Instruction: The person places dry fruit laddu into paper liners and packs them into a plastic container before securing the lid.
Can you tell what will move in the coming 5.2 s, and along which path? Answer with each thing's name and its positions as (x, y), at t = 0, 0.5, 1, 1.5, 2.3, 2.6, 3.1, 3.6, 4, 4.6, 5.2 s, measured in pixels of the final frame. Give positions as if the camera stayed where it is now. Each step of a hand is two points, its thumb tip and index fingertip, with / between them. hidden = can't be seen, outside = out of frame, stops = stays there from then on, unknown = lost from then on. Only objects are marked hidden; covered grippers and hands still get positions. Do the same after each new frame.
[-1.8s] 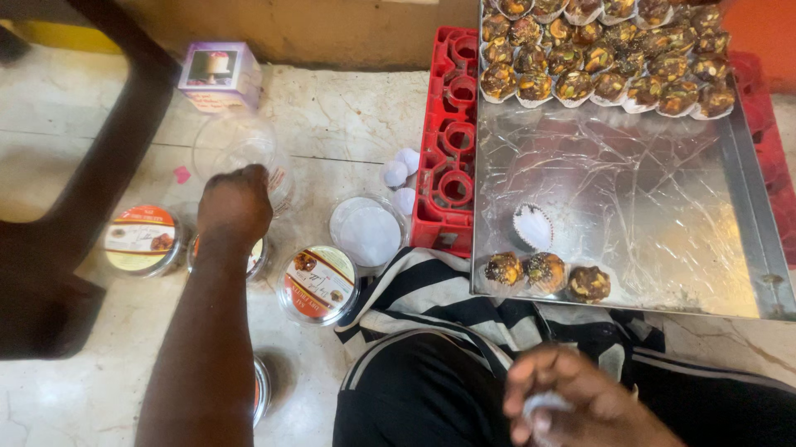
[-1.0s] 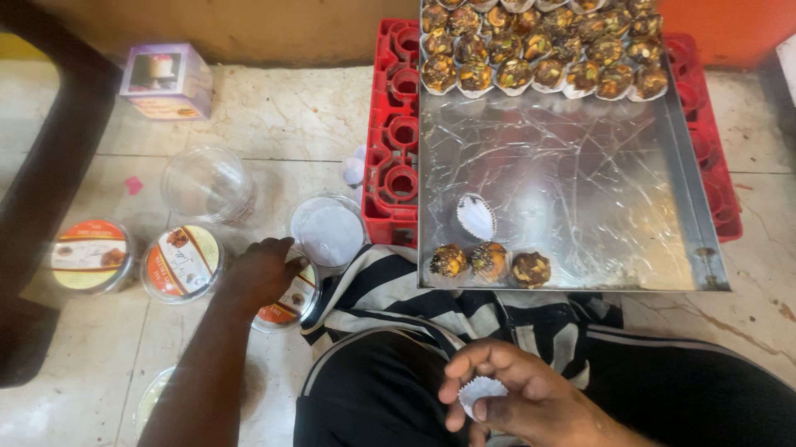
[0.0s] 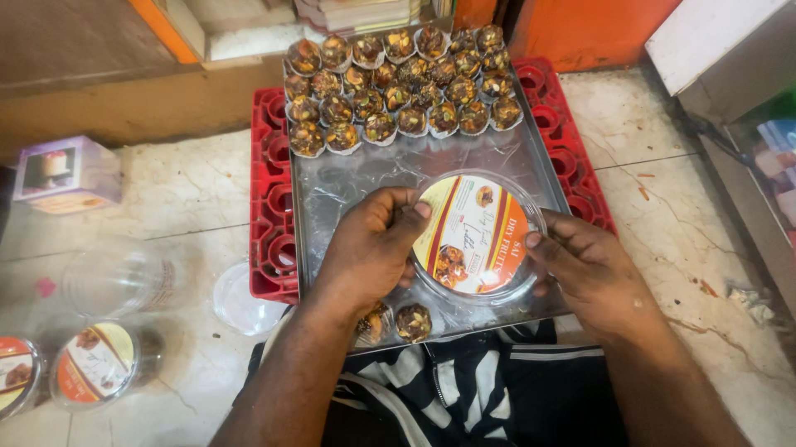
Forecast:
clear plastic tub of laddus: (475, 248) (470, 250) (474, 258) (476, 258) (475, 267) (471, 270) (473, 271) (472, 272) (471, 273) (479, 263) (468, 245)
round lid with orange and cream label: (474, 236) (470, 240) (473, 250) (477, 249) (477, 257) (477, 258) (482, 251) (482, 251) (470, 263) (473, 251) (440, 329)
left hand: (427, 203)/(430, 206) (437, 227)/(419, 213) (434, 236)/(415, 211) (440, 236)/(419, 204) (429, 236)/(424, 215) (430, 243)/(428, 215) (441, 252)/(431, 233) (434, 241)/(427, 221) (475, 197)/(425, 193) (501, 185)/(487, 163) (408, 327)/(400, 312)
right hand: (533, 236)/(512, 233) (522, 237)/(504, 215) (518, 242)/(511, 219) (529, 235)/(529, 212) (505, 315)/(504, 293) (467, 321)/(495, 284) (483, 301)/(496, 290) (493, 300)/(510, 287) (482, 213)/(478, 213) (499, 218)/(487, 191) (511, 213)/(506, 186)

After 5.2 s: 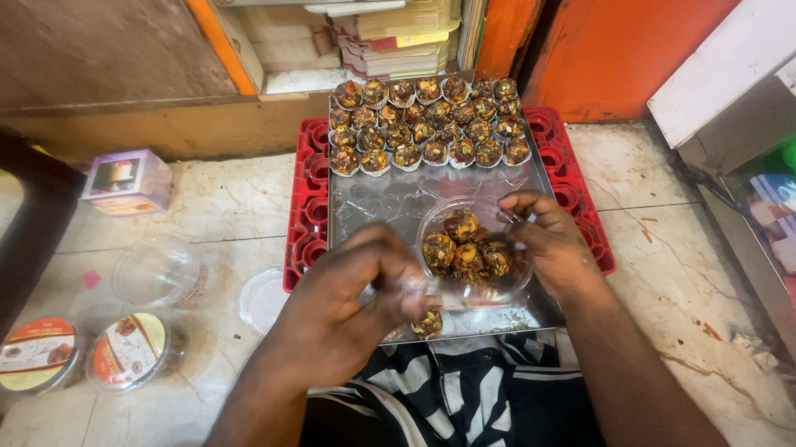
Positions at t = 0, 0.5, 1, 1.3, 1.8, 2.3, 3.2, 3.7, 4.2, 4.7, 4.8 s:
clear plastic tub of laddus: (474, 253) (467, 247) (481, 255) (496, 226) (486, 244) stops
round lid with orange and cream label: (450, 293) (390, 349) (435, 393) (362, 417) (227, 395) (222, 399) stops
white fluted paper liner: hidden hidden hidden (574, 210) (581, 222) (525, 262) (465, 284) (399, 243) (396, 242) (403, 247) (410, 248)
left hand: (422, 303)/(416, 290) (347, 400)/(333, 390) outside (286, 415)/(278, 414) (229, 406)/(223, 406) (459, 290)/(433, 256) (450, 265)/(446, 259) (400, 231)/(401, 217) (395, 232)/(395, 223) (405, 244)/(391, 213) (412, 243)/(398, 209)
right hand: (514, 233)/(510, 208) (511, 231)/(505, 205) (527, 228)/(524, 202) (552, 216)/(546, 195) (586, 228)/(586, 192) (529, 269)/(531, 235) (497, 276)/(494, 256) (460, 258)/(461, 217) (456, 258)/(455, 225) (586, 173)/(557, 177) (580, 177)/(565, 176)

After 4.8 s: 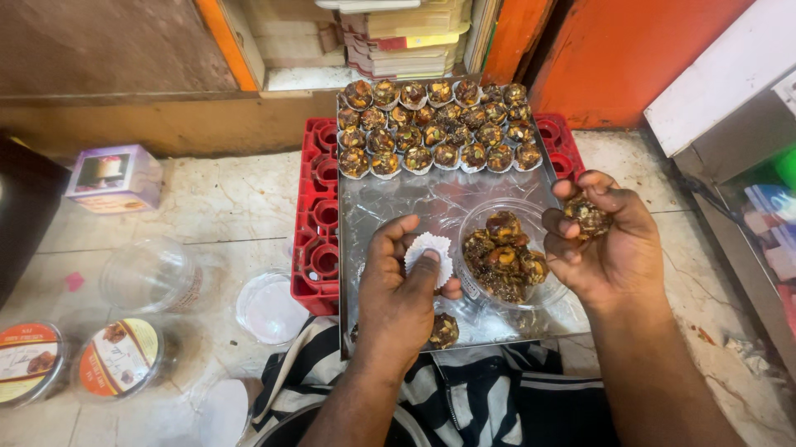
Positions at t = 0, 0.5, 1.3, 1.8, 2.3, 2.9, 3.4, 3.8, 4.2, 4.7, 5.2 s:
white fluted paper liner: (429, 258) (454, 245) (463, 258) (447, 242) (483, 255) (476, 255) (478, 258) (469, 265) (478, 268) (491, 267) (524, 113)
dry fruit laddu: (587, 215) (566, 217) (573, 241) (550, 198) (565, 235) (557, 226) (520, 236) (493, 261) (475, 261) (489, 260) (533, 106)
left hand: (432, 254)/(416, 218) (457, 238)/(443, 212) (463, 247)/(458, 218) (442, 230)/(438, 204) (458, 237)/(465, 217) (449, 239)/(459, 219) (441, 238)/(460, 222) (439, 245)/(458, 227) (439, 243)/(459, 229) (456, 245)/(467, 226) (488, 251)/(479, 228)
right hand: (606, 191)/(592, 189) (606, 176)/(570, 197) (584, 197)/(570, 226) (573, 177)/(544, 171) (575, 179)/(561, 220) (553, 213)/(550, 209) (507, 268)/(518, 220) (485, 291)/(472, 234) (483, 298)/(472, 231) (488, 294)/(482, 227) (530, 128)/(539, 99)

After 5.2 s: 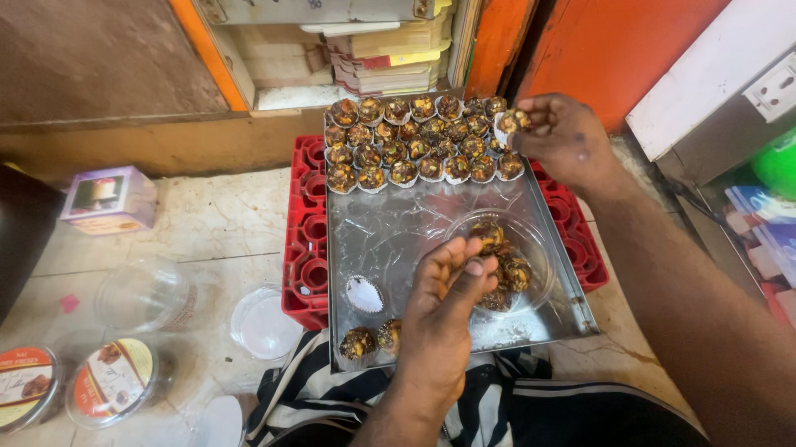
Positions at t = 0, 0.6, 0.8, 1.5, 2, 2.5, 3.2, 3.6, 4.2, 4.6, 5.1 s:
white fluted paper liner: (505, 128) (469, 103) (469, 104) (472, 106) (475, 114) stops
dry fruit laddu: (514, 122) (472, 98) (472, 99) (474, 101) stops
white fluted paper liner: hidden hidden hidden hidden hidden (366, 305) (364, 288) (364, 293) (359, 293) (377, 282) (481, 305)
small stack of white paper liners: (363, 294) (363, 294) (363, 294) (363, 294) (363, 294) (363, 294) (365, 292) (365, 299) (364, 309) (352, 317) (352, 317)
left hand: (472, 265)/(465, 242) (497, 271)/(479, 244) (498, 269)/(480, 244) (500, 271)/(480, 246) (457, 263)/(455, 239) (350, 315)/(350, 304) (349, 308)/(359, 301) (361, 312)/(358, 307) (359, 309)/(352, 303) (392, 307)/(376, 294) (494, 354)/(462, 319)
right hand: (512, 142)/(520, 114) (470, 114)/(478, 87) (474, 116)/(476, 91) (472, 116)/(477, 90) (484, 120)/(493, 78) (489, 307)/(488, 289) (469, 339)/(460, 314) (468, 338)/(459, 317) (459, 339)/(456, 326) (485, 316)/(485, 300) (495, 300)/(482, 283)

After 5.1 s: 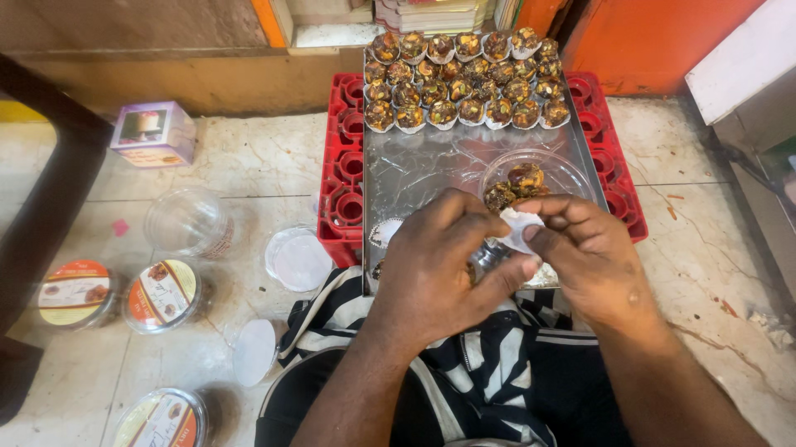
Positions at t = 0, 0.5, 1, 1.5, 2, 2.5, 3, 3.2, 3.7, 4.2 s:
white fluted paper liner: (520, 230) (513, 234) (468, 217) (467, 211) (473, 212) (484, 218) (491, 221) stops
dry fruit laddu: hidden hidden hidden hidden (632, 168) (630, 188) (609, 187) (611, 193) (608, 187) (559, 181)
left hand: (533, 267)/(503, 233) (508, 231)/(500, 212) (463, 206)/(468, 189) (461, 201)/(464, 188) (469, 201)/(473, 191) (479, 208)/(484, 198) (487, 212)/(491, 202) (489, 212)/(492, 203) (488, 213)/(491, 201) (481, 212)/(491, 200)
right hand: (532, 229)/(520, 213) (530, 234)/(526, 218) (547, 225)/(516, 191) (551, 206)/(511, 173) (648, 149)/(619, 147) (654, 130)/(650, 181) (637, 136)/(617, 159) (630, 134)/(623, 174) (636, 136)/(618, 158) (570, 173)/(570, 161)

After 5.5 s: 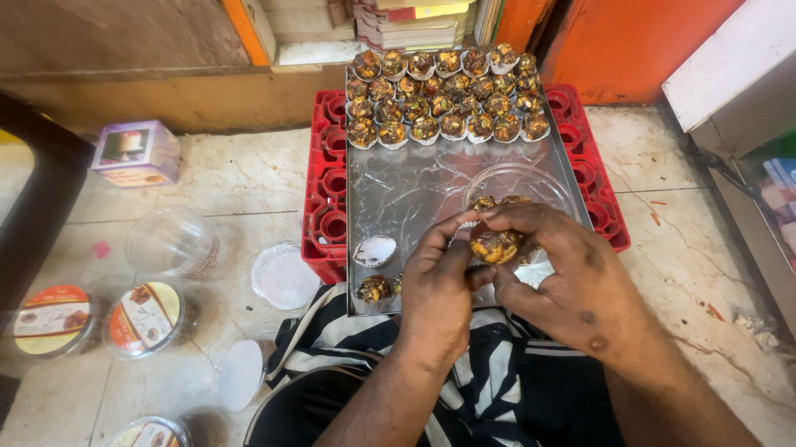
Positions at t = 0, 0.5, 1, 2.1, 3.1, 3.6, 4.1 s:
white fluted paper liner: (471, 228) (490, 256) (545, 91) (519, 59) (522, 62) stops
dry fruit laddu: (495, 246) (486, 242) (560, 89) (520, 51) stops
left hand: (465, 241)/(476, 217) (457, 230)/(480, 213) (500, 232)/(490, 199) (522, 228)/(507, 206) (522, 230)/(508, 210) (371, 203)/(360, 198) (370, 261)/(374, 253)
right hand: (496, 278)/(495, 218) (484, 279)/(475, 217) (549, 116)/(564, 81) (519, 68)/(525, 46) (517, 66)/(496, 38) (584, 97)/(593, 56) (535, 242)/(530, 214)

